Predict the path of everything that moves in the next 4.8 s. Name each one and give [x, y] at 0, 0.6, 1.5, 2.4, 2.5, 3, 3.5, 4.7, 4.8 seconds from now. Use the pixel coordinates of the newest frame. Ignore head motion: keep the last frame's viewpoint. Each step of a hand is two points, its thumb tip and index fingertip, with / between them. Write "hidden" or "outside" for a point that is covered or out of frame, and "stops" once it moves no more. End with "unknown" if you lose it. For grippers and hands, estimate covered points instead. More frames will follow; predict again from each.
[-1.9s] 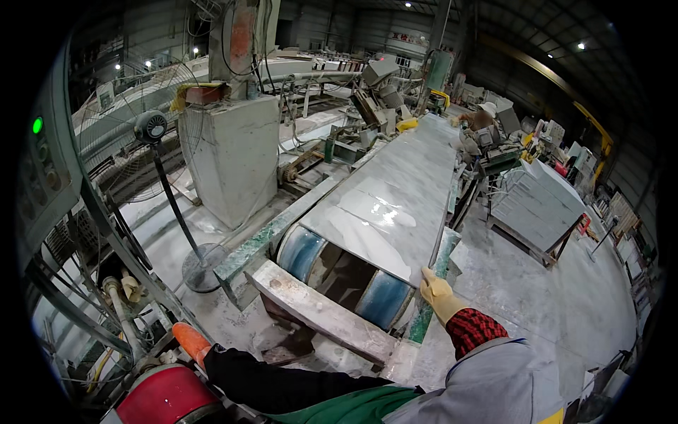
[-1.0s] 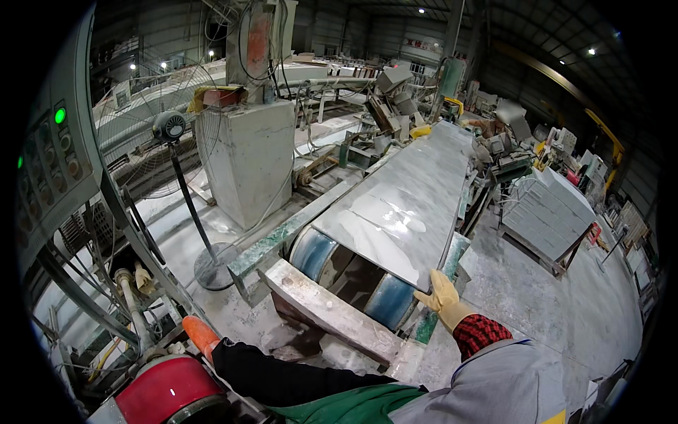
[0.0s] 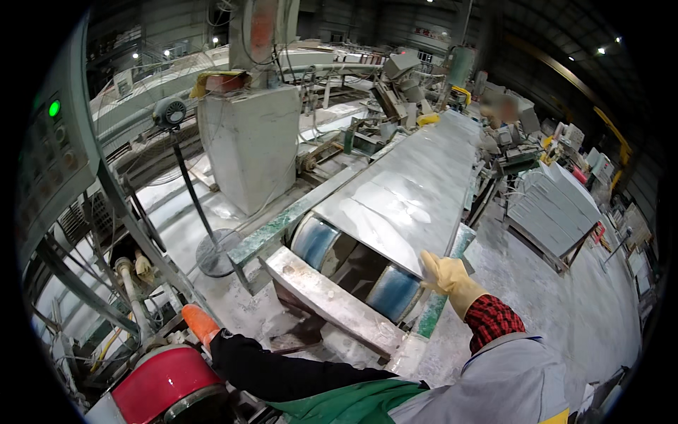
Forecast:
grey-white rectangular stone slab: [376, 230] [391, 208] [382, 210] [345, 216] [314, 222] [130, 342] [146, 386] stops
left hand: [133, 423]/outside [133, 421]/[120, 422] [134, 416]/[124, 416] [147, 408]/[129, 406] [164, 382]/[145, 375] [106, 379]/[108, 360] outside/[119, 416] outside outside
right hand: [426, 282]/[425, 252] [440, 218]/[440, 205] [407, 221]/[399, 204] [381, 212]/[383, 204] [350, 214]/[348, 204] [131, 345]/[125, 340] [137, 321]/[133, 301] [154, 329]/[156, 341] [154, 329]/[157, 340]

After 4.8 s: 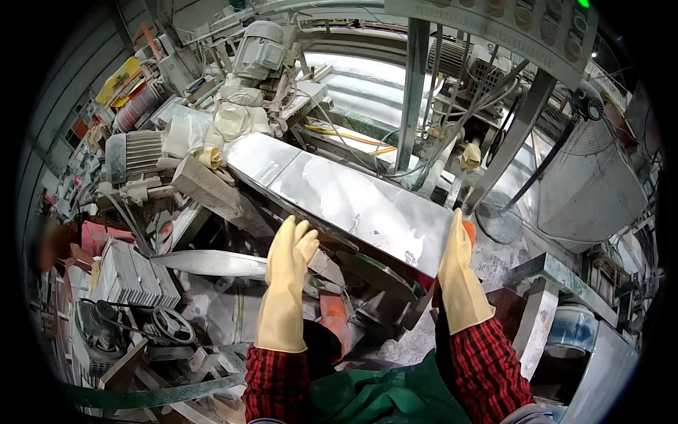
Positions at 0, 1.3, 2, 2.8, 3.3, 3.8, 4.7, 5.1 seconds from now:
grey-white rectangular stone slab: [358, 206] [314, 187] stops
left hand: [290, 222]/[296, 220] [286, 218]/[299, 212] [293, 218]/[304, 213] [305, 220]/[318, 217] [305, 225]/[316, 221] [306, 225]/[318, 222] [316, 223]/[327, 217] [316, 220]/[328, 216]
right hand: [459, 211]/[441, 214] [362, 337]/[359, 328] [364, 337]/[359, 330] [363, 336]/[363, 332] [378, 337]/[378, 334] [370, 337]/[376, 334] [384, 337]/[381, 330] [382, 336]/[383, 327]

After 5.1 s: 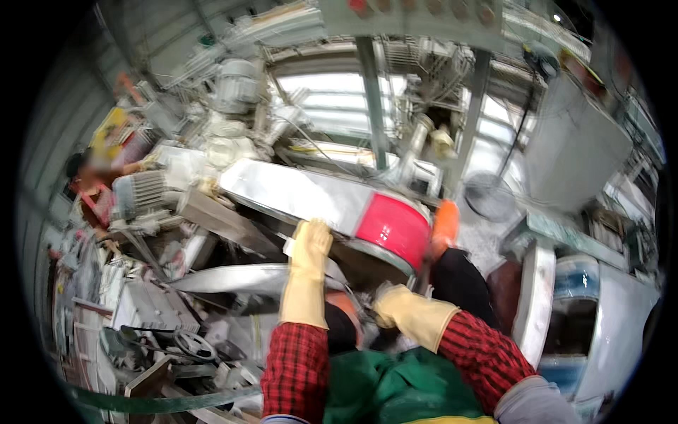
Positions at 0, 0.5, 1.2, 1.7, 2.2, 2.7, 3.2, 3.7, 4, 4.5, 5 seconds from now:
right hand: [386, 320]/[386, 312] [391, 328]/[387, 323] [376, 337]/[375, 326] [374, 338]/[371, 325] [369, 346]/[363, 333] [361, 344]/[356, 334] [358, 342]/[351, 330] [393, 311]/[388, 301] [516, 284]/[522, 266] [580, 337]/[600, 321] [594, 333]/[602, 322]

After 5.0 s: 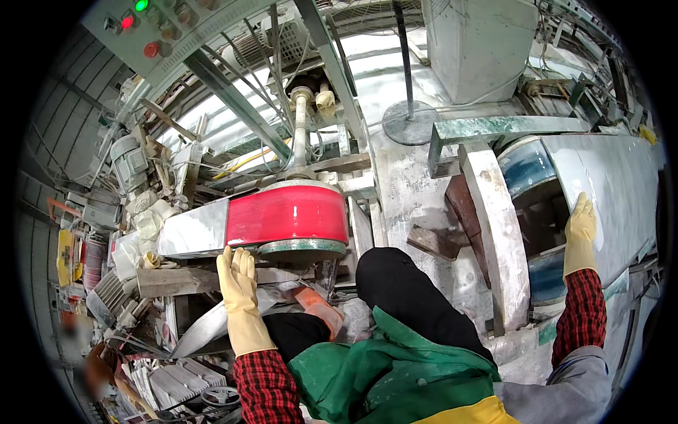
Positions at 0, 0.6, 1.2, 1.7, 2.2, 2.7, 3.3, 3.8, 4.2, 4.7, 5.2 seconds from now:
grey-white rectangular stone slab: [591, 210] [595, 195] [598, 190] [595, 188] [599, 193] [584, 191] [254, 240] [233, 240] [235, 233] [223, 234] [221, 234]
left hand: [218, 257]/[229, 247] [226, 253]/[236, 244] [227, 254]/[237, 244] [229, 252]/[238, 242] [227, 252]/[238, 241] [229, 249]/[233, 241] [262, 204]/[288, 185] [240, 235]/[253, 217] [232, 237]/[249, 216] [230, 241]/[240, 225] [221, 255]/[230, 247]
right hand: [581, 209]/[585, 194] [599, 209]/[604, 198] [615, 201]/[610, 193] [616, 206]/[610, 195] [602, 210]/[600, 199] [596, 211]/[601, 196] [339, 195]/[328, 191] [375, 161]/[383, 124] [365, 161]/[372, 169] [345, 164]/[352, 173] [340, 172]/[344, 175]

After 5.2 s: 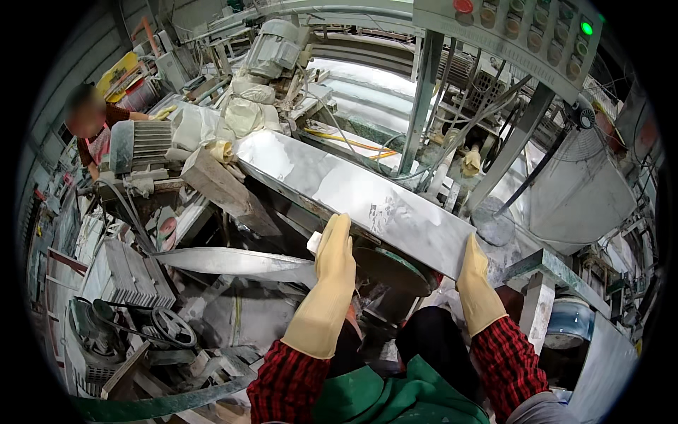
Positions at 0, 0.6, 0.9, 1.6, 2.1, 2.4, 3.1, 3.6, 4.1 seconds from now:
grey-white rectangular stone slab: [392, 212] [401, 218] [401, 218] [406, 219] stops
right hand: [473, 233]/[466, 235] [464, 244]/[462, 243] [464, 248]/[453, 250] [449, 252]/[448, 244] [462, 252]/[457, 246] [464, 253]/[459, 248] [467, 255]/[454, 245] stops

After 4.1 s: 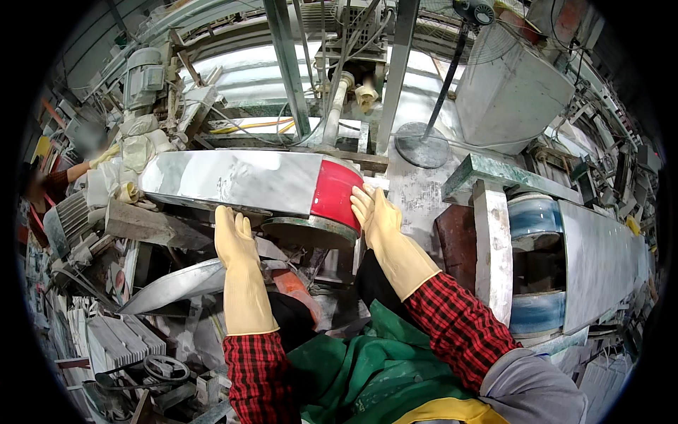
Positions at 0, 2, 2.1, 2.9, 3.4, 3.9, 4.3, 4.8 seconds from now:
right hand: [379, 187]/[364, 186] [379, 187]/[364, 184] [378, 187]/[364, 184] [378, 187]/[363, 184] [379, 187]/[364, 184] [368, 191]/[351, 186] [362, 193]/[348, 184] [371, 190]/[351, 185]

